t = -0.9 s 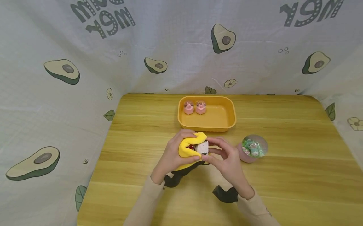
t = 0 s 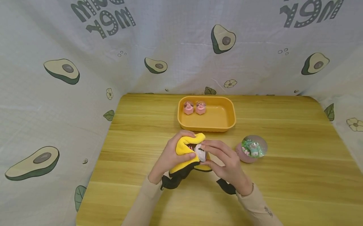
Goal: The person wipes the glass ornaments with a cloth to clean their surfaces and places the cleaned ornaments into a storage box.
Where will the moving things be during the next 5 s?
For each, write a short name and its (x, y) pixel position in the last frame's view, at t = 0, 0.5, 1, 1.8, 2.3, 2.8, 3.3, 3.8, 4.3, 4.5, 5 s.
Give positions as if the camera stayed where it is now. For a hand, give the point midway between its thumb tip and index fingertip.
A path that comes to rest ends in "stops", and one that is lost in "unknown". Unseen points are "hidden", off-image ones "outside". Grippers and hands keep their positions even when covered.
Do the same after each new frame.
small snow globe with white base and red figure: (196, 151) (200, 150) (204, 153) (200, 151) (215, 147) (218, 144) (214, 146) (205, 147) (205, 148) (206, 149) (205, 151)
left hand: (203, 146) (205, 150) (207, 154) (199, 143) (195, 141) (196, 141) (200, 141) (202, 140) (203, 145) (206, 149) (205, 148)
right hand: (208, 157) (211, 152) (212, 148) (210, 154) (226, 144) (229, 140) (218, 144) (212, 149) stops

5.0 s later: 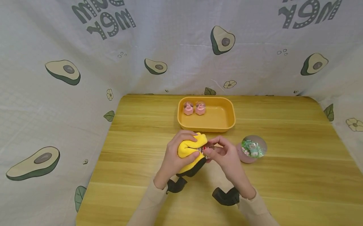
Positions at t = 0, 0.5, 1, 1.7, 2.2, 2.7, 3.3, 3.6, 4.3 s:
small snow globe with white base and red figure: (205, 151) (203, 153) (199, 154) (203, 150) (201, 150) (199, 153) (197, 153) (200, 152) (204, 150)
right hand: (212, 148) (208, 154) (207, 162) (214, 147) (211, 148) (208, 156) (207, 162) (210, 157) (213, 146)

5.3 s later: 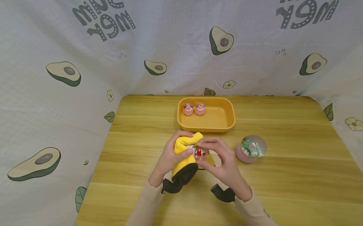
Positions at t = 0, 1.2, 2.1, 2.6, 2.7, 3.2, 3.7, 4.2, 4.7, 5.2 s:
small snow globe with white base and red figure: (199, 153) (215, 129) (215, 110) (213, 108) stops
left hand: (200, 144) (193, 144) stops
right hand: (205, 155) (223, 125) (223, 105) (220, 103) (220, 103) (219, 104) (218, 105) (226, 101) (242, 104) (263, 128)

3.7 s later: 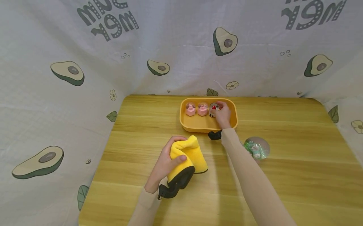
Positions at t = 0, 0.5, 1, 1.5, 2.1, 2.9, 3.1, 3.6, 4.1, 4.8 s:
large snow globe with pink base: (256, 149) (256, 149) (256, 149) (256, 149) (256, 149) (255, 153) (255, 153) (253, 150) (254, 144) (231, 148)
right hand: (221, 106) (229, 102) (245, 105) (267, 130) (272, 149) (261, 154) (261, 155) (259, 156) (260, 149) (240, 153)

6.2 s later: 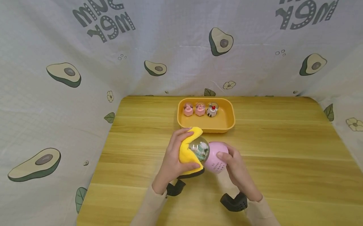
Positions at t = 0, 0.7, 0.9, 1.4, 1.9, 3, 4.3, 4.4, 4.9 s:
yellow cleaning cloth: (188, 153) (191, 154) (184, 149) (180, 146) (179, 146) (184, 155) (189, 153) stops
large snow globe with pink base: (206, 153) (209, 158) (204, 155) (198, 151) (196, 149) (201, 157) (205, 157) stops
left hand: (204, 149) (209, 155) (203, 149) (195, 141) (195, 138) (204, 154) (207, 160) (206, 160) (206, 155)
right hand: (221, 150) (220, 151) (220, 150) (214, 153) (211, 156) (215, 159) (220, 152) stops

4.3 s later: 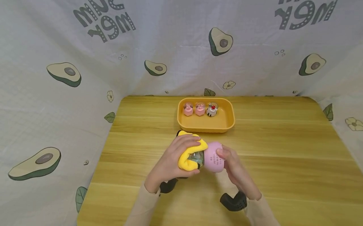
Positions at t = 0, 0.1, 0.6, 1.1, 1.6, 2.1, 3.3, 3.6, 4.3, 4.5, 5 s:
yellow cleaning cloth: (189, 152) (189, 151) (187, 150) (186, 148) (186, 150) (186, 150) (184, 139) (182, 138) (183, 135) (182, 135) (179, 137)
large snow globe with pink base: (205, 156) (204, 156) (203, 155) (201, 154) (201, 162) (201, 161) (210, 146) (207, 146) (202, 145) (202, 146) (200, 144)
left hand: (207, 160) (206, 159) (206, 154) (205, 149) (205, 148) (205, 148) (198, 137) (193, 134) (187, 131) (188, 132) (189, 134)
right hand: (220, 152) (220, 151) (220, 150) (211, 156) (206, 168) (208, 168) (228, 142) (224, 144) (216, 156) (215, 155) (213, 153)

